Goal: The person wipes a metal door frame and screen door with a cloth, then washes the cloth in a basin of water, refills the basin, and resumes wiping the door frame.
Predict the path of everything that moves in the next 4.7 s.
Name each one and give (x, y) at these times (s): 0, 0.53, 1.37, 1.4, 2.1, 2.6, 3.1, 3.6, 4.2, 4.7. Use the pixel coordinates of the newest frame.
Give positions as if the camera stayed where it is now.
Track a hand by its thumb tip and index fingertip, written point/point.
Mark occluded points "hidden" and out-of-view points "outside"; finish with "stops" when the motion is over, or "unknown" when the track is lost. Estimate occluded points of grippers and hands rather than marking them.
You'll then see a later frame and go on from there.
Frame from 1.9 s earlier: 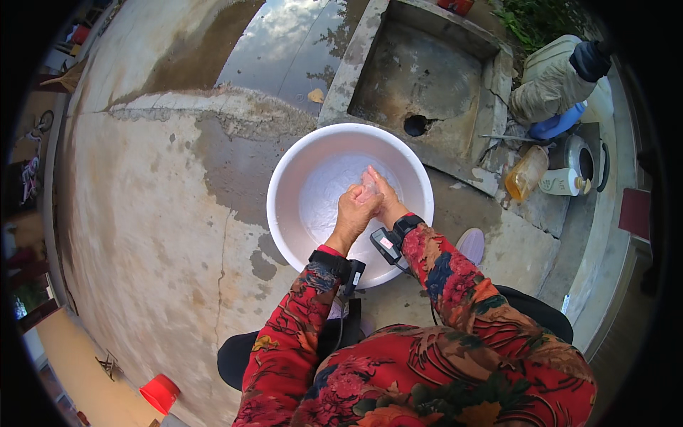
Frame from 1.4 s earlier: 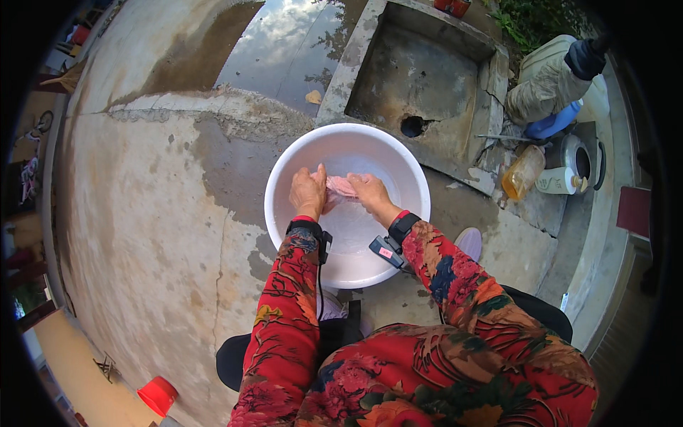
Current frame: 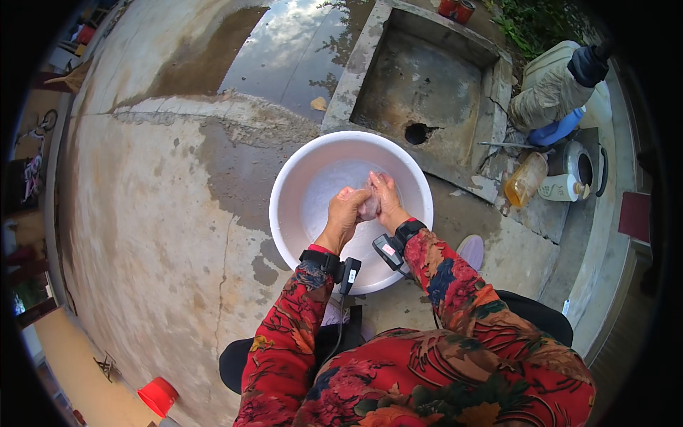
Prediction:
pink cloth: (368, 205) (340, 201) (351, 196) (350, 198) (349, 196) (341, 199) (342, 211) (336, 213) (336, 201) (335, 230)
left hand: (363, 192)/(362, 191) (322, 170)/(356, 177) (332, 198)/(324, 205) (325, 199)/(315, 202) (318, 205)/(308, 201) (316, 205)/(316, 211) (317, 196)/(339, 207) (312, 189)/(325, 189) (324, 166)/(331, 170) (328, 187)/(330, 196)
right hand: (375, 171)/(369, 175) (335, 201)/(336, 190) (374, 185)/(383, 184) (376, 187)/(388, 184) (341, 226)/(333, 203) (358, 211)/(343, 190) (350, 228)/(337, 219) (363, 221)/(337, 198) (340, 239)/(350, 227) (329, 257)/(333, 254)

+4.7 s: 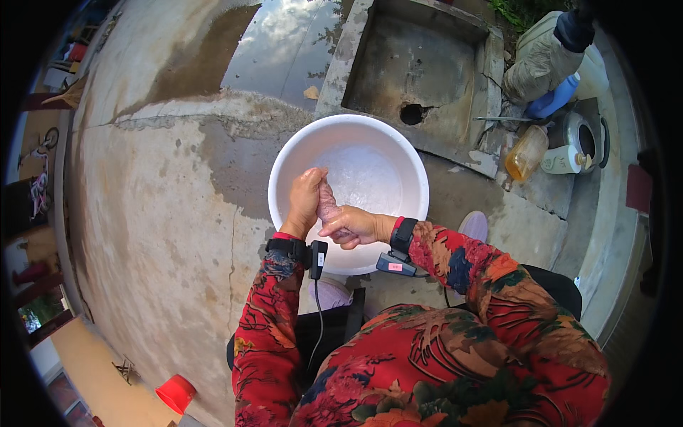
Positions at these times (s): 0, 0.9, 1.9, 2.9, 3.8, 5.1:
pink cloth: (330, 210) (241, 219) (246, 224) (325, 198) (427, 159) (427, 146)
white plastic basin: (349, 194) (350, 178) (457, 44) (464, 28) (442, 76) (460, 90)
left hand: (321, 169)/(324, 178) (217, 192)/(219, 197) (227, 197)/(227, 203) (337, 134)/(337, 153) (422, 117)/(418, 119) (429, 114)/(423, 117)
right hand: (324, 236)/(330, 233) (405, 157)/(398, 142) (500, 47)/(502, 38) (528, 49)/(528, 38) unknown

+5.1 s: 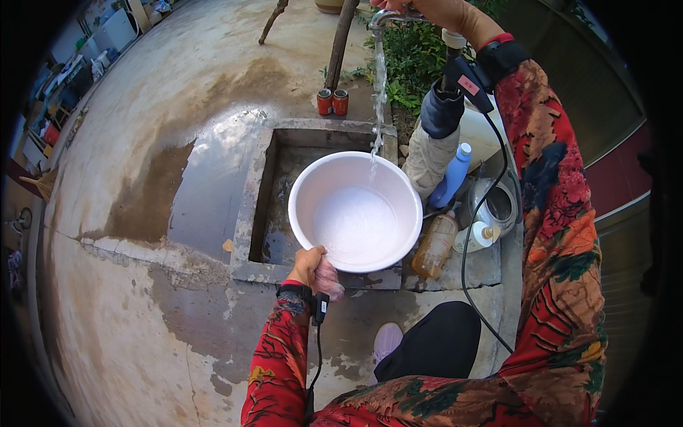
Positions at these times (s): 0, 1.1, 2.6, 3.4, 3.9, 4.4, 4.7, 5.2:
right hand: (388, 6)/(386, 12) (383, 4)/(381, 9) (379, 1)/(380, 10) (377, 1)/(377, 10) (379, 3)/(379, 12) (377, 2)/(377, 11) (376, 2)/(377, 12) (375, 2)/(372, 9)

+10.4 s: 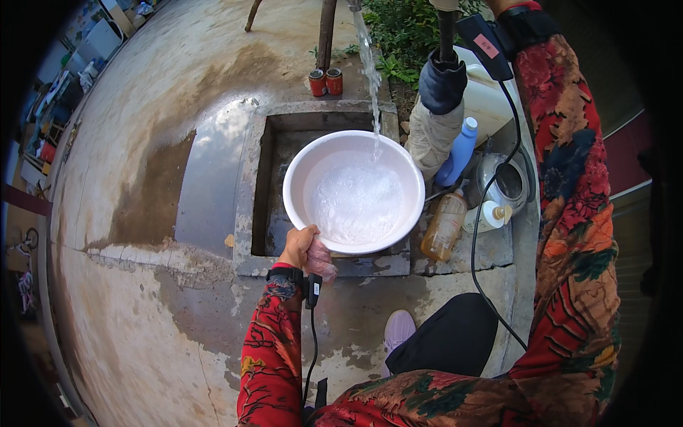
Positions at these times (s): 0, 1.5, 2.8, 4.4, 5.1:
pink cloth: (320, 262) (321, 261) (339, 269) (257, 370) outside
white plastic basin: (354, 192) (355, 192) (361, 195) (287, 305) outside
left hand: (316, 229)/(315, 229) (318, 231)/(315, 230) (332, 237)/(329, 234) (250, 339)/(254, 334) outside
right hand: outside outside (415, 194)/(418, 198) (353, 285)/(346, 280) (531, 369)/(450, 307)

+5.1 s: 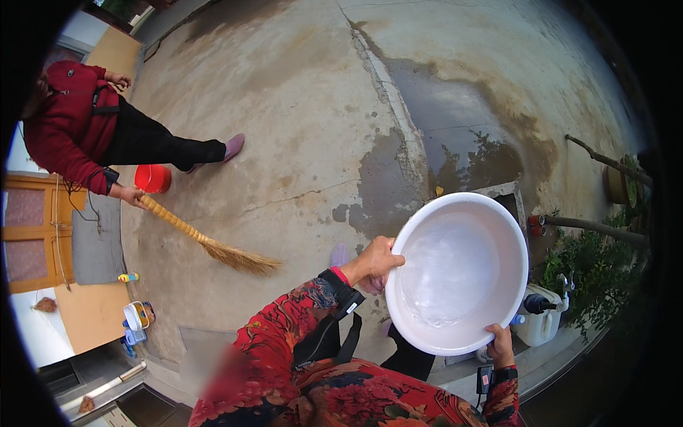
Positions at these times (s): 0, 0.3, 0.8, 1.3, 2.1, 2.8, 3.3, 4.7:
pink cloth: (374, 282) (372, 339) (363, 392) (304, 404) (316, 388) (328, 368) (300, 370) (291, 349)
white plastic basin: (457, 273) (462, 290) (404, 332) (294, 350) (276, 360) (293, 346) (287, 358) (287, 358)
left hand: (402, 261)/(403, 254) (390, 310)/(390, 298) (350, 373)/(349, 361) (283, 392)/(287, 386) (300, 384)/(305, 382) (316, 365)/(320, 364) (297, 378)/(299, 373) (299, 349)/(299, 351)
right hand: (490, 328)/(489, 311) (520, 324)/(515, 306) (489, 321)/(476, 302) (344, 331)/(338, 314) (259, 341)/(262, 337) (278, 328)/(280, 324) (273, 359)/(278, 348) (297, 342)/(295, 348)

